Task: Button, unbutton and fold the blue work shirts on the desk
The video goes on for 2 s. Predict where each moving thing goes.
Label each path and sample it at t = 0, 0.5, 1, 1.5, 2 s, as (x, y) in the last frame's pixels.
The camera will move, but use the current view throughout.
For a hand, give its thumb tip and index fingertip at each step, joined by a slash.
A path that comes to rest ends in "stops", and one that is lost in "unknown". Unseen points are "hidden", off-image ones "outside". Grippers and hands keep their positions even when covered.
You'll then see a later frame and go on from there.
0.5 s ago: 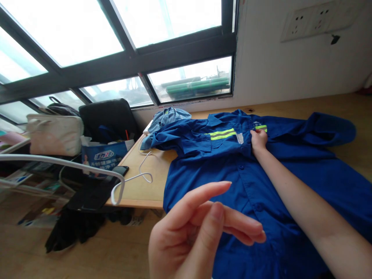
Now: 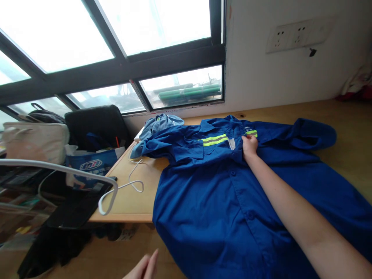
right hand: (243, 136)/(245, 136) (247, 131)/(249, 131) (253, 124)/(255, 121) (230, 147)/(227, 145) (229, 147)/(226, 150)

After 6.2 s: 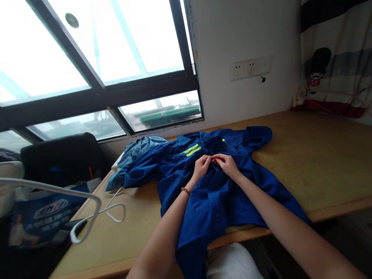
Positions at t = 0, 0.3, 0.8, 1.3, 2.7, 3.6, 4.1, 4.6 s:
left hand: (213, 160)/(215, 160) (210, 159)/(211, 161) (208, 159)/(207, 159) (210, 160)/(209, 160) (212, 162)/(213, 157) (212, 166)/(214, 165) (210, 162)/(210, 163) (194, 152)/(192, 151)
right hand: (217, 159)/(213, 159) (217, 159)/(215, 157) (213, 165)/(213, 165) (213, 164)/(211, 165) (215, 163)/(216, 161) (211, 166)/(213, 162) (214, 163)/(217, 162) (229, 150)/(233, 149)

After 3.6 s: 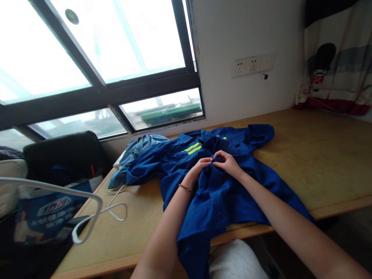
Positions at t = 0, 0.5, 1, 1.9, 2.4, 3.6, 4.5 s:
left hand: (214, 164)/(216, 162) (212, 160)/(212, 160) (195, 150)/(193, 148) (208, 162)/(208, 164) unknown
right hand: (213, 163)/(215, 160) (216, 160)/(219, 160) (231, 147)/(235, 146) (213, 165)/(208, 165) (212, 165)/(211, 167) (230, 149)/(230, 148) (215, 165)/(215, 162)

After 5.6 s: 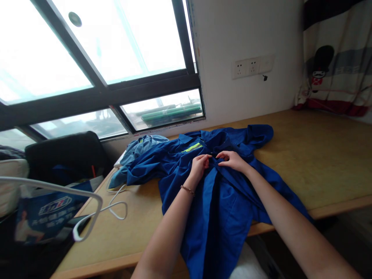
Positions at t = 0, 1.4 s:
dark blue work shirt with reflective stripes: (216, 178) (155, 120)
left hand: (208, 156)/(210, 156) (141, 119)/(131, 108)
right hand: (219, 163)/(217, 156) (236, 149)/(231, 148)

